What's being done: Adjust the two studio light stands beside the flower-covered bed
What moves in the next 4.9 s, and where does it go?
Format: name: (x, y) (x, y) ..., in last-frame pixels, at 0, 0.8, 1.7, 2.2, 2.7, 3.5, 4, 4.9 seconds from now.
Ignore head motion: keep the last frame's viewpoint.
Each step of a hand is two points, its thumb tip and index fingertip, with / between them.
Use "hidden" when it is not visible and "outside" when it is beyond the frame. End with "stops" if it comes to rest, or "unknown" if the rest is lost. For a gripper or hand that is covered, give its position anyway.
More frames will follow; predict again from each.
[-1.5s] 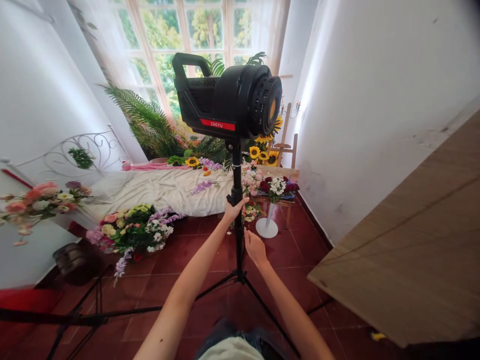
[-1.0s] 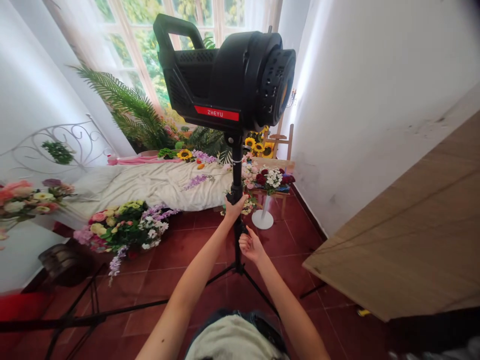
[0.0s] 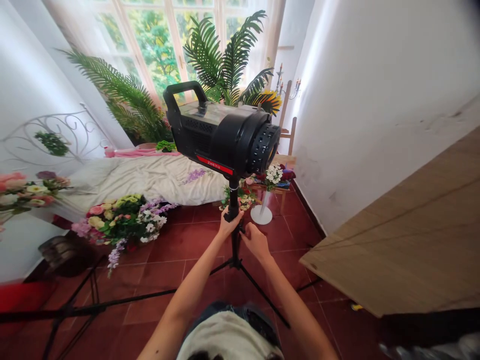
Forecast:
black ZHEYU LED light on tripod stand: (233, 205) (234, 206) (238, 229) hidden hidden hidden hidden hidden
black dome reflector lamp on tripod stand: (23, 315) (23, 315) (23, 315) (23, 315) (23, 315) outside outside outside
left hand: (243, 212)/(239, 211) (245, 213)/(242, 216) (218, 287)/(219, 284) outside outside outside outside outside
right hand: (243, 233)/(245, 233) (244, 232)/(247, 238) (233, 250)/(242, 256) unknown

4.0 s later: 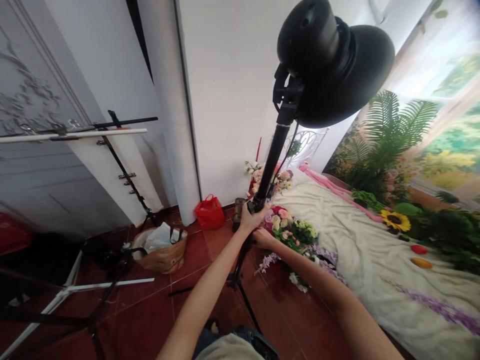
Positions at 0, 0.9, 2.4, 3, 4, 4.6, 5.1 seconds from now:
black dome reflector lamp on tripod stand: (257, 203) (256, 203) (254, 217) (252, 229) (257, 234) (259, 236) outside
left hand: (270, 204)/(266, 206) (273, 204)/(268, 208) (269, 218)/(264, 223) (263, 234)/(259, 234) (267, 236)/(261, 235) (267, 237)/(262, 236) outside
right hand: (254, 243)/(252, 242) (258, 241)/(253, 236) (267, 235)/(265, 236) (263, 245)/(258, 239) (259, 236)/(261, 246) (260, 244)/(256, 246) (267, 280)/(259, 290)

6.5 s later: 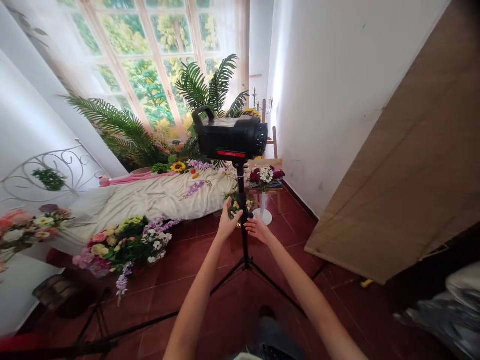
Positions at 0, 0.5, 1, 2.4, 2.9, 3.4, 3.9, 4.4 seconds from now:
black ZHEYU LED light on tripod stand: (241, 190) (249, 189) (248, 188) (238, 146) (237, 144) (232, 147) stops
left hand: (241, 213)/(234, 201) (256, 194)/(252, 192) (256, 190)/(250, 189) (250, 194)/(249, 200) stops
right hand: (256, 214)/(249, 221) (256, 208)/(260, 217) (256, 213)/(259, 215) (232, 154)/(233, 146) (231, 151)/(234, 143) (255, 206)/(256, 197) (254, 211)/(255, 214) (254, 211)/(255, 215)

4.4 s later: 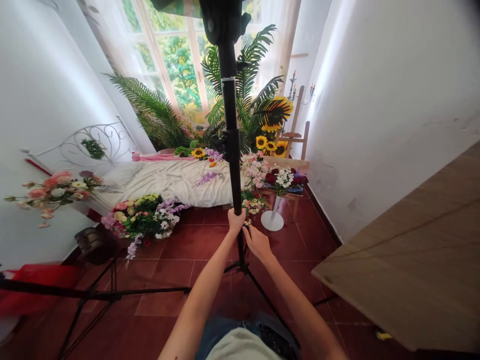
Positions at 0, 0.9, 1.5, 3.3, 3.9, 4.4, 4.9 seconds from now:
black ZHEYU LED light on tripod stand: (233, 143) (232, 143) (233, 142) (163, 293) hidden hidden hidden
black dome reflector lamp on tripod stand: (15, 285) (15, 285) (15, 285) (15, 285) (15, 285) outside outside
left hand: (244, 210)/(241, 216) (244, 210)/(241, 216) (244, 211)/(241, 216) outside outside outside outside

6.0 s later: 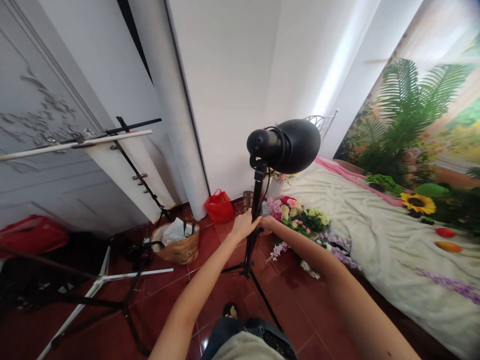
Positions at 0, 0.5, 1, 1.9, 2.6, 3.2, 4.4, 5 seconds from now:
black dome reflector lamp on tripod stand: (255, 215) (255, 213) (255, 214) (254, 222) (257, 186) (260, 167) (256, 188) (256, 186)
left hand: (261, 218)/(254, 212) (261, 218)/(254, 212) (261, 218)/(254, 210) (244, 226)/(248, 213) (261, 224)/(258, 227) stops

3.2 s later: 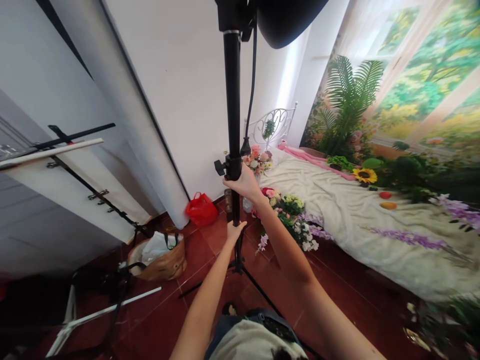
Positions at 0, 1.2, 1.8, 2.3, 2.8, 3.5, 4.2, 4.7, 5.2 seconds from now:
black dome reflector lamp on tripod stand: (233, 168) (234, 189) (233, 187) (234, 189) (234, 189) (232, 190) (232, 187) stops
left hand: (246, 223)/(242, 227) (244, 222)/(242, 227) (244, 222)/(242, 227) (244, 223)/(242, 227) (243, 223)/(242, 227) (244, 224)/(243, 227) (247, 222)/(244, 225) (289, 347)/(287, 350) unknown
right hand: (226, 181)/(229, 169) (246, 226)/(245, 225) (246, 231)/(245, 223) (245, 222)/(243, 226) (246, 225)/(245, 223) (249, 222)/(247, 226) (247, 219)/(250, 229) outside unknown

